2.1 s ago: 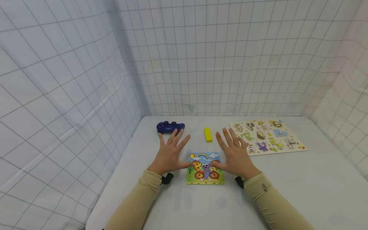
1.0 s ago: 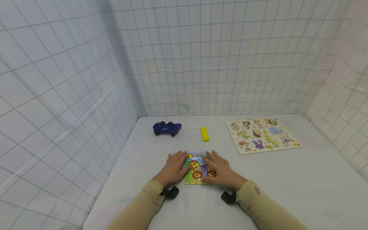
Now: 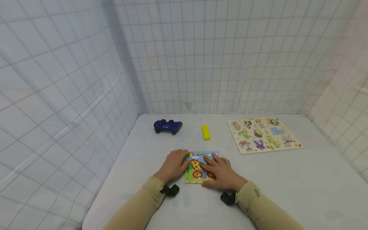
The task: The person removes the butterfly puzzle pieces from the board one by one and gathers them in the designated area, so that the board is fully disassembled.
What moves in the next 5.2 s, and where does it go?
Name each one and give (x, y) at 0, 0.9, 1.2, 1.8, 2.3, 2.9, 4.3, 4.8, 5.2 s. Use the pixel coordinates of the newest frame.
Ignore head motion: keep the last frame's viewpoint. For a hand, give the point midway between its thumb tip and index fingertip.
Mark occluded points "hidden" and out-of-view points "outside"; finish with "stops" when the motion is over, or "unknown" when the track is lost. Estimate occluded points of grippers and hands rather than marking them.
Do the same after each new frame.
sun puzzle piece: (191, 155) (191, 156) (192, 155) (192, 155) (192, 155) (192, 153) (157, 153) stops
left hand: (184, 157) (185, 156) (185, 156) (186, 156) (186, 155) (185, 153) (151, 152) stops

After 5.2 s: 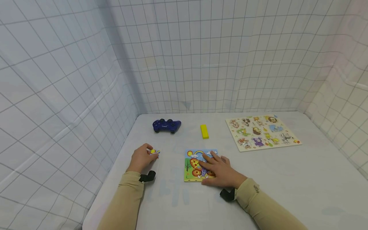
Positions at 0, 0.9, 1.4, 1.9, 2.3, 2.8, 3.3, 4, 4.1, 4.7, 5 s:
left hand: (149, 152) (152, 147) (191, 154) stops

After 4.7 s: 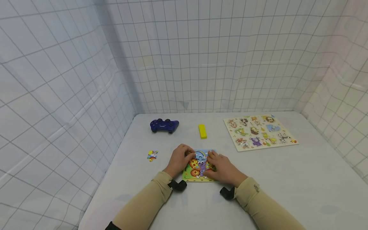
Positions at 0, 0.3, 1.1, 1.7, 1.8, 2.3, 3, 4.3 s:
rainbow puzzle piece: (200, 154) (200, 154) (170, 152) (166, 154) stops
left hand: (189, 154) (189, 154) (160, 151) (154, 153) (154, 153) (153, 154) (163, 147) (203, 154)
right hand: (198, 164) (198, 165) (199, 165) (201, 164) (201, 164) (201, 165) (202, 165) (209, 161)

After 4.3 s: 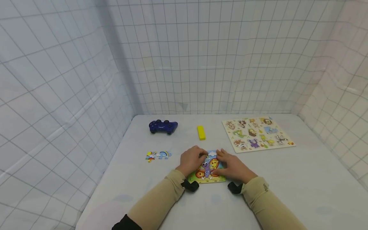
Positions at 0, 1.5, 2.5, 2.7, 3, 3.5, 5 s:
cloud and wing tip puzzle piece: (213, 155) (214, 155) (172, 144) (176, 150) (178, 154) stops
left hand: (201, 155) (203, 156) (164, 145) (166, 149) (169, 154) (169, 155) (187, 165)
right hand: (207, 163) (209, 164) (209, 164) (209, 164) (209, 164) (209, 164) (203, 171)

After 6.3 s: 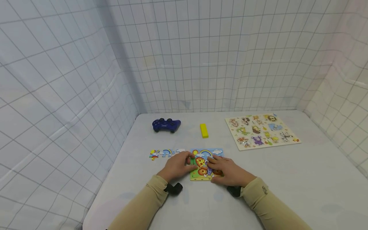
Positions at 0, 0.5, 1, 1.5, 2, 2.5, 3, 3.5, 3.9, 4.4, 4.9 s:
tree and yellow wing puzzle piece: (198, 162) (198, 162) (198, 161) (198, 161) (193, 156) (170, 151) (154, 165) stops
left hand: (190, 163) (190, 162) (190, 162) (190, 160) (184, 155) (161, 151) (146, 165) (145, 164) (146, 163) (145, 161) (188, 158)

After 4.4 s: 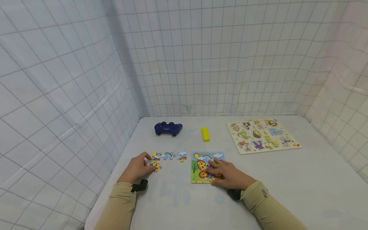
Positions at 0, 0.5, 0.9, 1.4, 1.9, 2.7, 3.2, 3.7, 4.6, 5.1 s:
purple butterfly head puzzle piece: hidden hidden hidden (209, 166) (209, 166) (209, 161) (200, 152) (178, 157) (168, 168) (168, 168)
left hand: (148, 163) (190, 161) (197, 165) (198, 164) (199, 163) (199, 157) (189, 148) (168, 152) (160, 162) (159, 164)
right hand: (202, 177) (202, 176) (202, 176) (210, 170) stops

